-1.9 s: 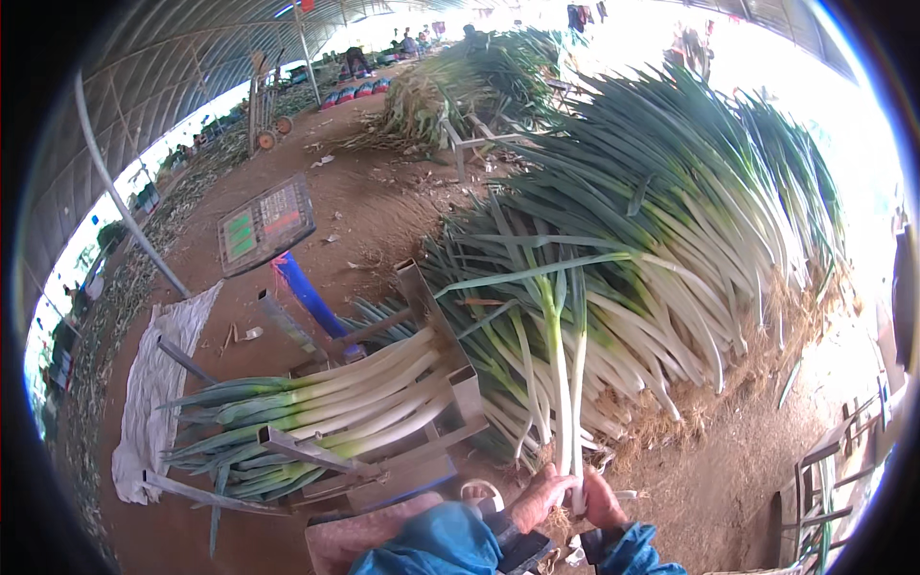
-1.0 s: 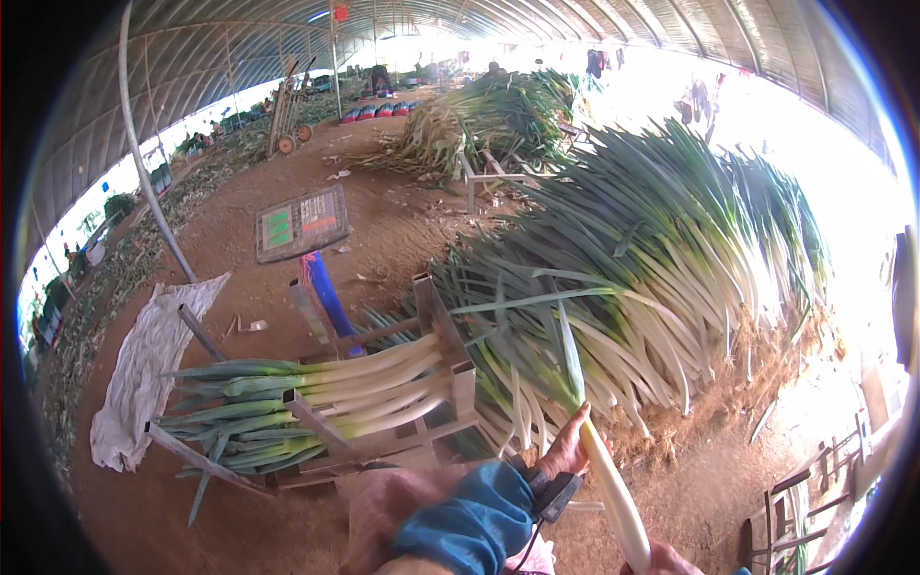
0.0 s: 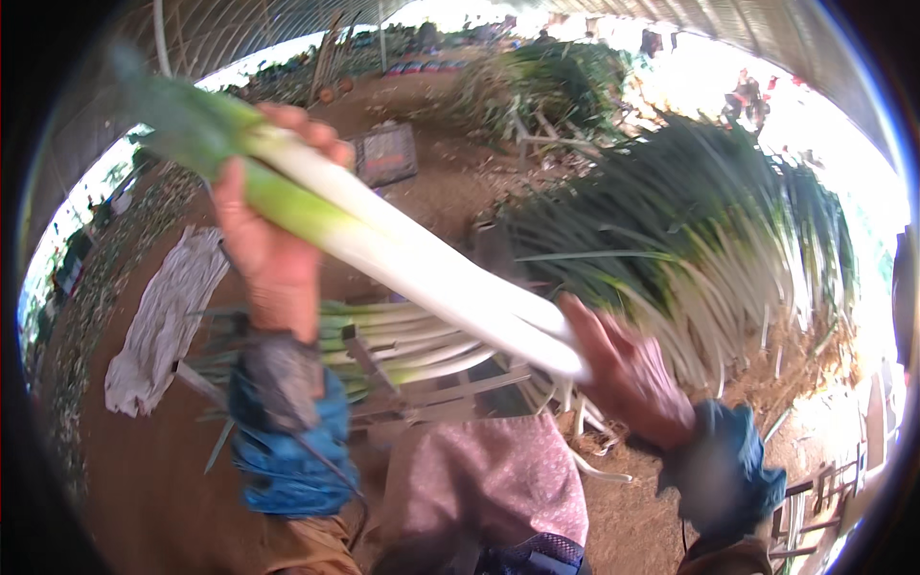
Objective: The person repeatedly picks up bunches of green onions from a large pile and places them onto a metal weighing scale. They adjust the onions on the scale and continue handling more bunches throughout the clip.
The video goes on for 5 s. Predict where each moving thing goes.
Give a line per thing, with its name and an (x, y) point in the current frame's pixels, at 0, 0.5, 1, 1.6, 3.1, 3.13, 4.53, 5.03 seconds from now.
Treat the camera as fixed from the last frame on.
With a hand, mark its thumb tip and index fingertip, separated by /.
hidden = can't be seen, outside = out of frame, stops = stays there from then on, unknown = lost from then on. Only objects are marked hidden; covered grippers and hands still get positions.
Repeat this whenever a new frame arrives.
bunch of green onions: (338, 213) (347, 333) (358, 346) (340, 299) (373, 316) (374, 317) hidden hidden
left hand: (234, 175)/(272, 120) (311, 338)/(313, 340) (344, 363)/(344, 351) (301, 313)/(306, 294) (367, 322)/(350, 322) (367, 325)/(349, 326) (359, 391)/(359, 378) (309, 394)/(305, 369)
right hand: (572, 360)/(566, 298) (462, 324)/(443, 311) (449, 354)/(432, 335) (431, 302)/(422, 284) (451, 306)/(455, 300) (451, 307)/(456, 302) (466, 369)/(461, 350) (641, 371)/(656, 353)

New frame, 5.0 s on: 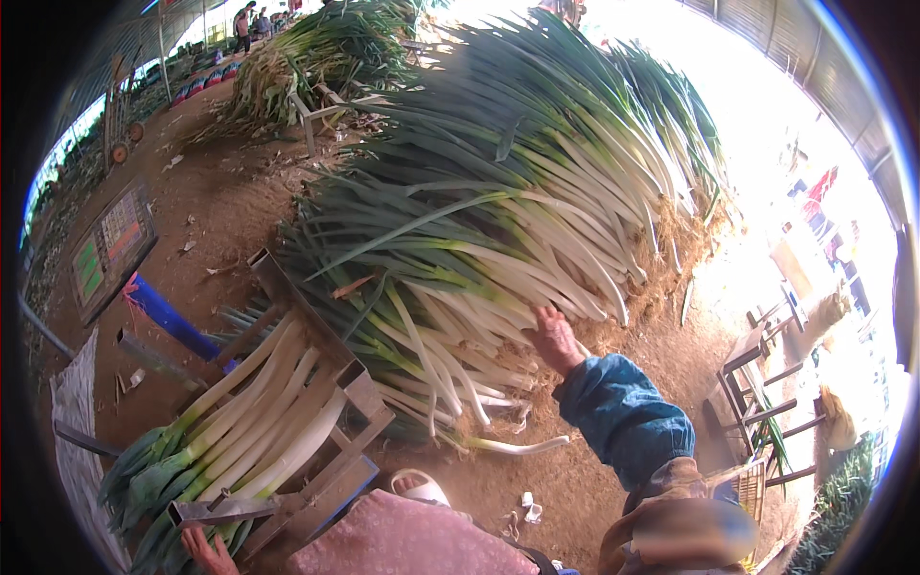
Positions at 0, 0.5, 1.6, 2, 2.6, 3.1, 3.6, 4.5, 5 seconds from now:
bunch of green onions: hidden hidden (510, 288) (486, 331) (542, 381) (617, 412) hidden (213, 465) (202, 478)
right hand: (523, 334)/(532, 307) (559, 309)/(582, 275) (540, 360)/(532, 352) (551, 415)/(532, 402) (655, 520)/(641, 494) (698, 564)/(691, 549) (372, 449)/(302, 411) (304, 417)/(277, 404) (272, 428)/(251, 418)

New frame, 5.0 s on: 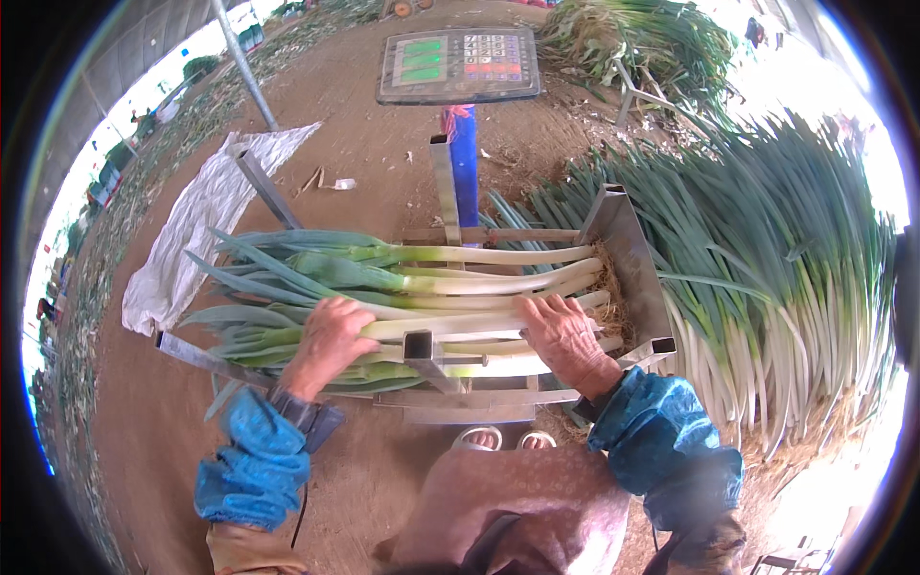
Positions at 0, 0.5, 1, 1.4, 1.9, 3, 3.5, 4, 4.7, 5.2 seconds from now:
bunch of green onions: (407, 316) (426, 219) (444, 248) (447, 247) (444, 249) (438, 259) hidden hidden hidden hidden
left hand: (374, 346)/(368, 328) (404, 231)/(402, 213) (427, 256)/(419, 246) (430, 255)/(420, 243) (429, 260)/(422, 247) (402, 275)/(387, 268) (400, 343)/(405, 311) (342, 410)/(329, 380) (355, 401)/(342, 378) (348, 400)/(337, 373)
right hand: (529, 329)/(519, 307) (546, 236)/(544, 227) (540, 255)/(546, 243) (528, 251)/(534, 243) (530, 254)/(535, 243) (547, 273)/(553, 259) (620, 417)/(633, 382) (629, 395)/(649, 386) (668, 370)/(683, 356) (682, 398)/(693, 382)

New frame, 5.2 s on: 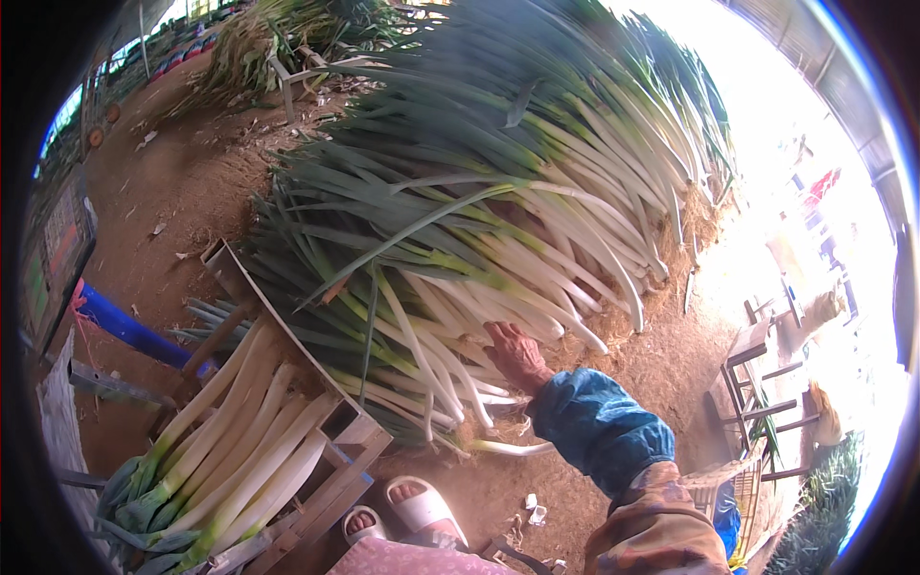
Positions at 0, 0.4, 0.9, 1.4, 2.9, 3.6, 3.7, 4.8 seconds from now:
bunch of green onions: hidden hidden (550, 214) (534, 204) (438, 337) (452, 380) (457, 381) (603, 452)
left hand: outside outside/(207, 574) outside outside (542, 502)/(556, 501) (537, 528)/(525, 512) (538, 526)/(525, 513) (545, 411)/(564, 391)
right hand: (491, 350)/(490, 327) (568, 270)/(585, 244) (578, 255)/(601, 232) (573, 274)/(570, 260) (595, 178)/(613, 168) (531, 458)/(506, 455) (533, 477)/(513, 462) (700, 557)/(680, 501)

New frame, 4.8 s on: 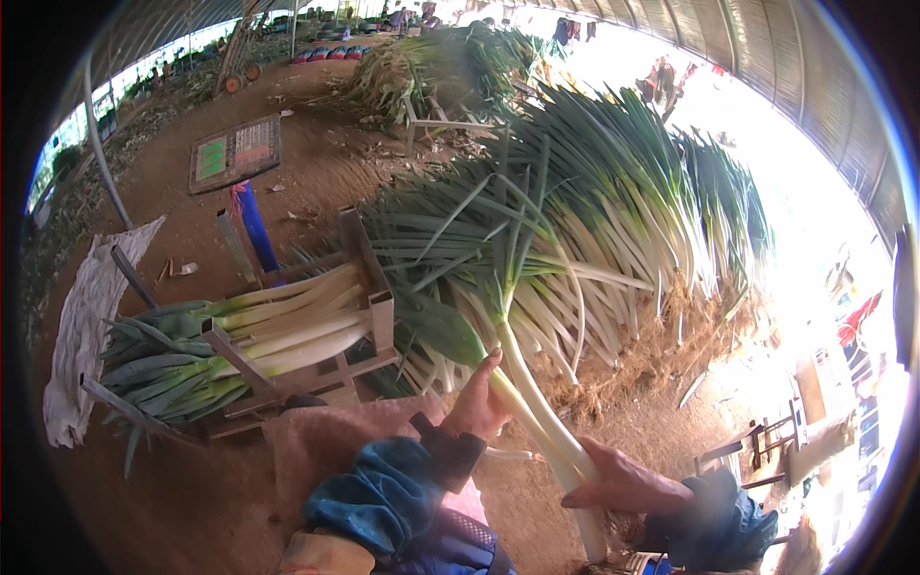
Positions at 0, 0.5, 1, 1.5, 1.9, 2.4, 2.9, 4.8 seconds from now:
bunch of green onions: (512, 374) (604, 363) (195, 167) (230, 320) (241, 315) (225, 290) (253, 300) (248, 286)
left hand: (489, 347)/(509, 347) (606, 312)/(601, 309) (116, 246)/(195, 109) (185, 336)/(188, 329) (234, 326)/(226, 303) (215, 302)/(206, 292) (247, 310)/(238, 307) (239, 298)/(231, 288)
right hand: (564, 500)/(562, 447) (659, 555)/(681, 474) (510, 415)/(507, 330) (328, 295)/(309, 284) (344, 308)/(333, 299) (308, 275)/(309, 266) (326, 281)/(325, 279) (310, 267)/(307, 263)

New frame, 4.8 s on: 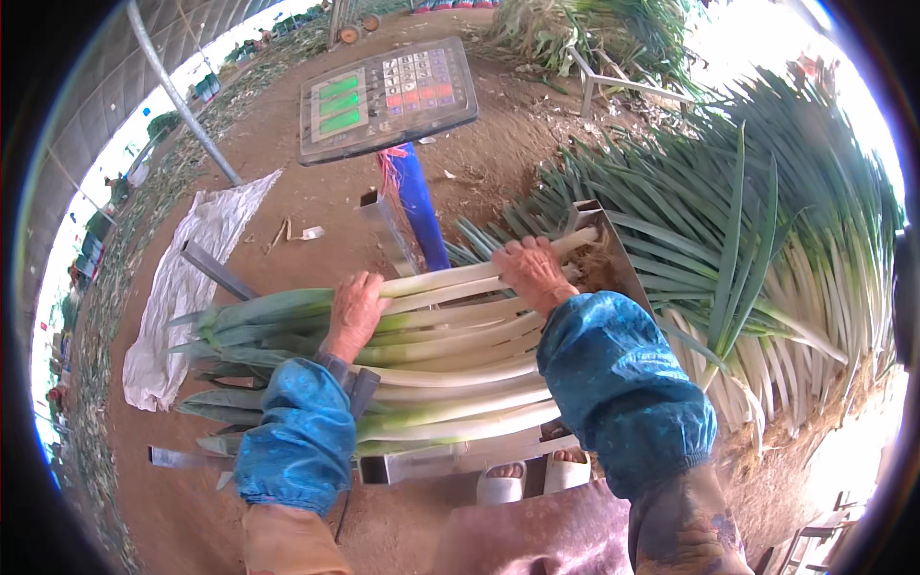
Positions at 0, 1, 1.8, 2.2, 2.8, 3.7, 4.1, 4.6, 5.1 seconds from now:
bunch of green onions: (407, 289) (433, 298) hidden hidden hidden hidden hidden hidden hidden
right hand: (505, 268)/(501, 261) (483, 301)/(496, 289) (653, 547)/(687, 497) outside/(692, 548) outside outside outside outside outside

